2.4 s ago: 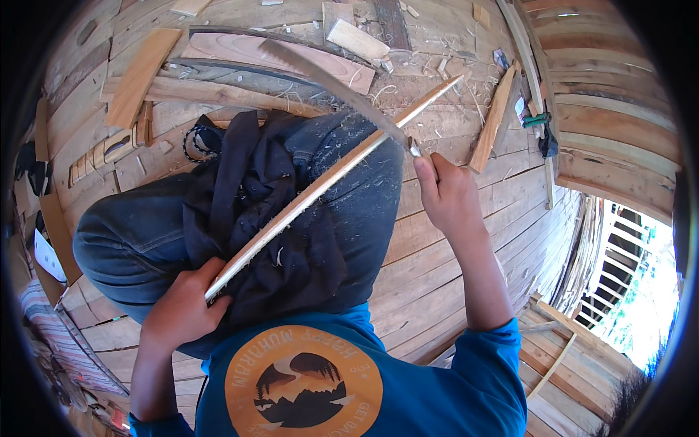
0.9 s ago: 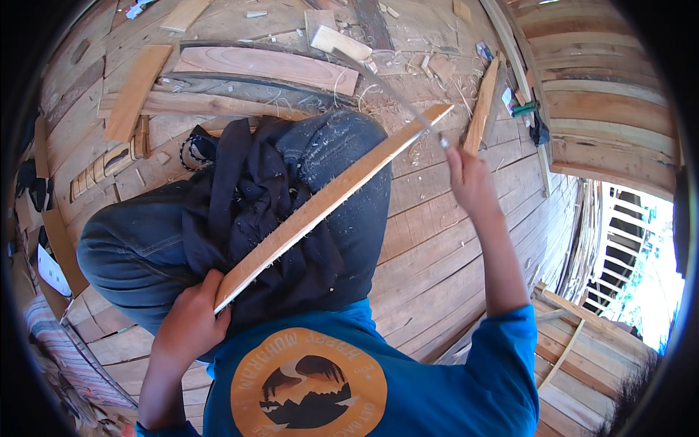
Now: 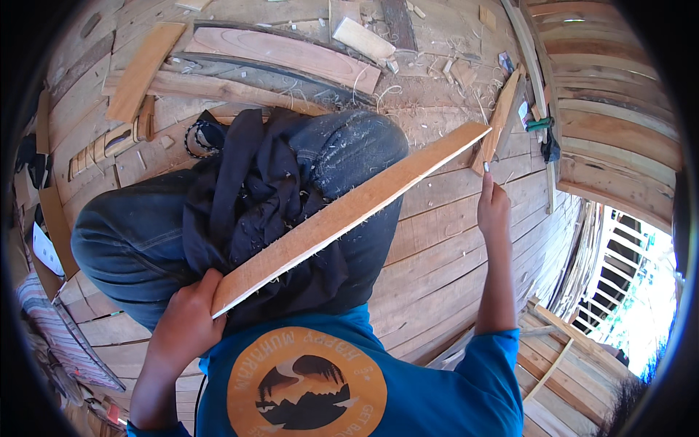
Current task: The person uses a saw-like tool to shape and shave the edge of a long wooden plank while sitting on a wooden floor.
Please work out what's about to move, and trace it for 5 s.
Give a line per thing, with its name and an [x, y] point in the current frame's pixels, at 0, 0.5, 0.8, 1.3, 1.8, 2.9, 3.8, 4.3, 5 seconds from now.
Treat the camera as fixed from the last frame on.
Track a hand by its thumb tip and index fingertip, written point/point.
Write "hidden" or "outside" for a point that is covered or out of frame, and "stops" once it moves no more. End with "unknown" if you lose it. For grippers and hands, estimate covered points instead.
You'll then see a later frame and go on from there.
long wooden plank: [352, 210] [353, 206] [350, 211] [352, 212] [343, 206] [331, 188] [330, 192] [334, 200] [338, 200]
hand saw with long wooden handle: [486, 144] [441, 188] [423, 192] [462, 166] [429, 163] [400, 145] [455, 151] [460, 147] [407, 171]
left hand: [221, 311]/[218, 286] [218, 314]/[219, 283] [220, 313]/[218, 282] [220, 311]/[218, 279] [219, 312]/[217, 280] [217, 305]/[215, 291] [220, 306]/[216, 296] [234, 306]/[222, 284] [224, 294]/[220, 248]
right hand: [486, 172]/[481, 192] [447, 206]/[445, 226] [450, 215]/[465, 226] [468, 205]/[481, 227] [466, 189]/[473, 209] [441, 177]/[448, 196] [449, 178]/[432, 197] [448, 181]/[432, 181] [410, 228]/[386, 233]

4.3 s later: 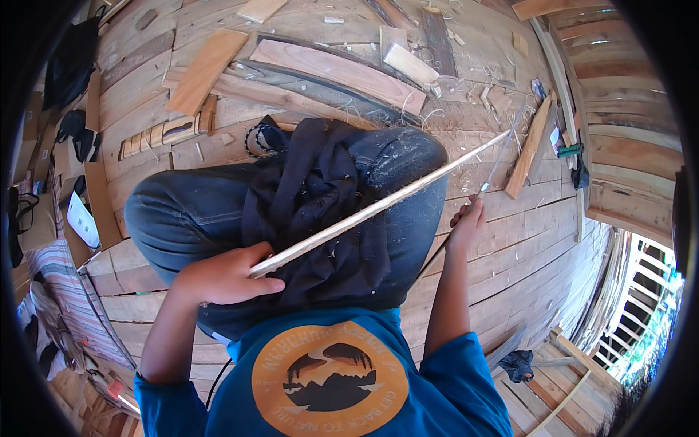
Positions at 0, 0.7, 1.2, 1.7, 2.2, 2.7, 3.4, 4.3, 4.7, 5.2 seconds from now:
long wooden plank: [382, 204] [389, 201] [408, 195] [405, 197] [403, 200] [407, 206] [397, 204] [395, 203] [396, 206] [395, 199]
hand saw with long wooden handle: [493, 168] [447, 183] [381, 208] [379, 202] [403, 190] [487, 160] [442, 169] [399, 204] [400, 204] [414, 201]
left hand: [281, 289]/[271, 270] [276, 275]/[279, 233] [297, 274]/[306, 233] [289, 280]/[302, 241] [286, 281]/[300, 244] [282, 281]/[298, 245] [278, 282]/[294, 246] [281, 283]/[296, 247] [283, 285]/[298, 247] [281, 279]/[292, 249]
right hand: [481, 199]/[467, 199] [447, 231]/[425, 238] [395, 250]/[424, 246] [410, 232]/[432, 234] [423, 225]/[451, 224] [482, 196]/[493, 209] [450, 215]/[480, 211] [427, 234]/[459, 215] [431, 234]/[462, 213] [438, 240]/[465, 233]

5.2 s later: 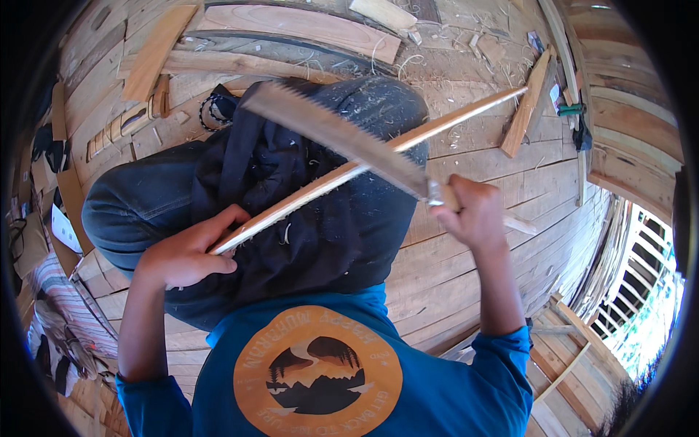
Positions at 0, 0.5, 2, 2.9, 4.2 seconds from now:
long wooden plank: [366, 163] [373, 167] [378, 154] [378, 163] [364, 163]
hand saw with long wooden handle: [391, 164] [487, 132] [488, 112] [514, 117] [399, 151]
left hand: [237, 267]/[251, 230] [243, 272]/[254, 230] [237, 270]/[251, 232] [242, 273]/[252, 229] [222, 224]/[197, 180]
right hand: [421, 211]/[456, 200] [480, 175]/[492, 193] [481, 151]/[493, 165] [502, 155]/[496, 175] [393, 208]/[400, 203]

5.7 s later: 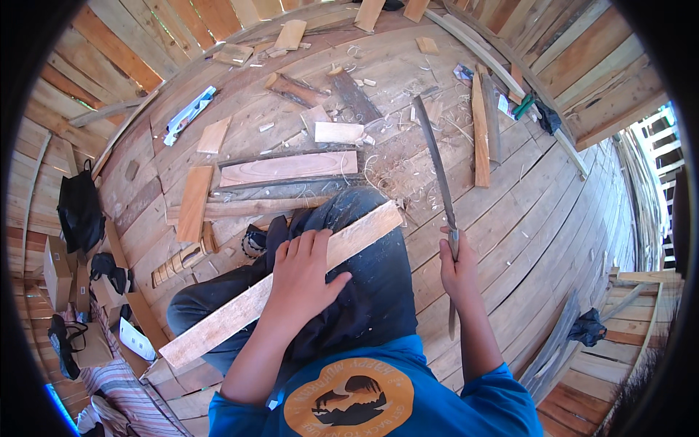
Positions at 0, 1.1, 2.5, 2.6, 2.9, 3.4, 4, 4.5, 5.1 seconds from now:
long wooden plank: [286, 280] [300, 281] [309, 277] [311, 277] [311, 275] [313, 273] [314, 271] [314, 269] [313, 277]
hand saw with long wooden handle: [447, 200] [411, 240] [422, 235] [447, 227] [408, 227] [400, 216] [401, 217] [400, 216] [406, 219]
left hand: [339, 277]/[324, 242] [359, 259]/[331, 241] [359, 256]/[332, 241] [359, 257]/[331, 243] [364, 252]/[332, 241] [364, 253]/[333, 241] [363, 250]/[332, 237] [363, 249]/[332, 240] [367, 257]/[336, 246]
right hand: [443, 241]/[441, 238] [423, 259]/[426, 271] [443, 252]/[450, 267] [457, 251]/[459, 270] [429, 248]/[433, 266] [421, 238]/[427, 256] [421, 237]/[429, 254] [421, 237]/[427, 253] [427, 239]/[433, 263]

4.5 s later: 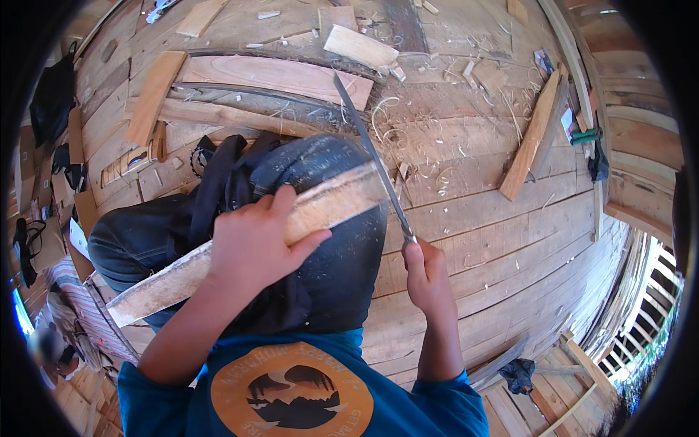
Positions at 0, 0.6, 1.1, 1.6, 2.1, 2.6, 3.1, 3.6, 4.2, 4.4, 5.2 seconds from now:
hand saw with long wooden handle: [393, 197] [399, 204] [401, 201] [401, 197] [397, 181] [397, 185] [404, 200] [406, 206] [420, 230] [402, 202] [410, 206]
right hand: [408, 241]/[406, 259] [415, 249]/[408, 274] [416, 249]/[408, 270] [413, 240]/[409, 262] [409, 235]/[403, 255] [410, 231]/[407, 253] [418, 245]/[413, 265] [420, 253]/[416, 273] [427, 274]/[422, 291] [413, 245]/[408, 263] [422, 251]/[417, 269]

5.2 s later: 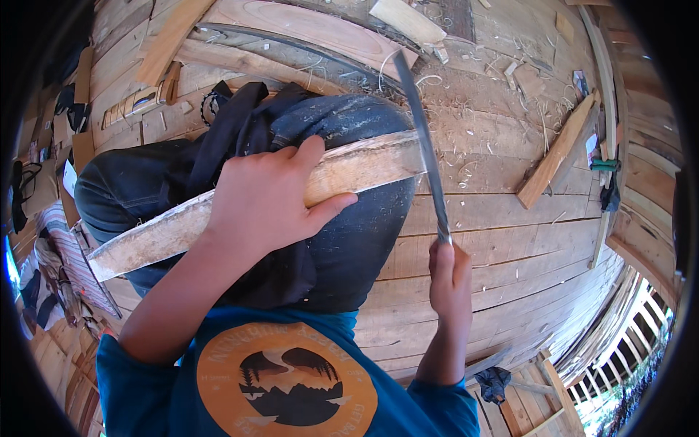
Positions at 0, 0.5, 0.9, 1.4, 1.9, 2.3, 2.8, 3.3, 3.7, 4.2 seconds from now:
long wooden plank: [255, 199] [257, 204] [264, 196] [265, 194] [271, 192] [264, 194] stops
hand saw with long wooden handle: [436, 191] [429, 167] [428, 165] [434, 202] [439, 218] [429, 171] [425, 151] [425, 139] [441, 211] [446, 216]
right hand: [443, 241]/[430, 259] [436, 218]/[427, 235] [438, 215]/[426, 243] [440, 253]/[428, 269] [443, 268]/[430, 282] [436, 220]/[425, 239] [433, 199]/[423, 218] [436, 190]/[425, 215] [444, 262]/[431, 280] [445, 267]/[431, 281]

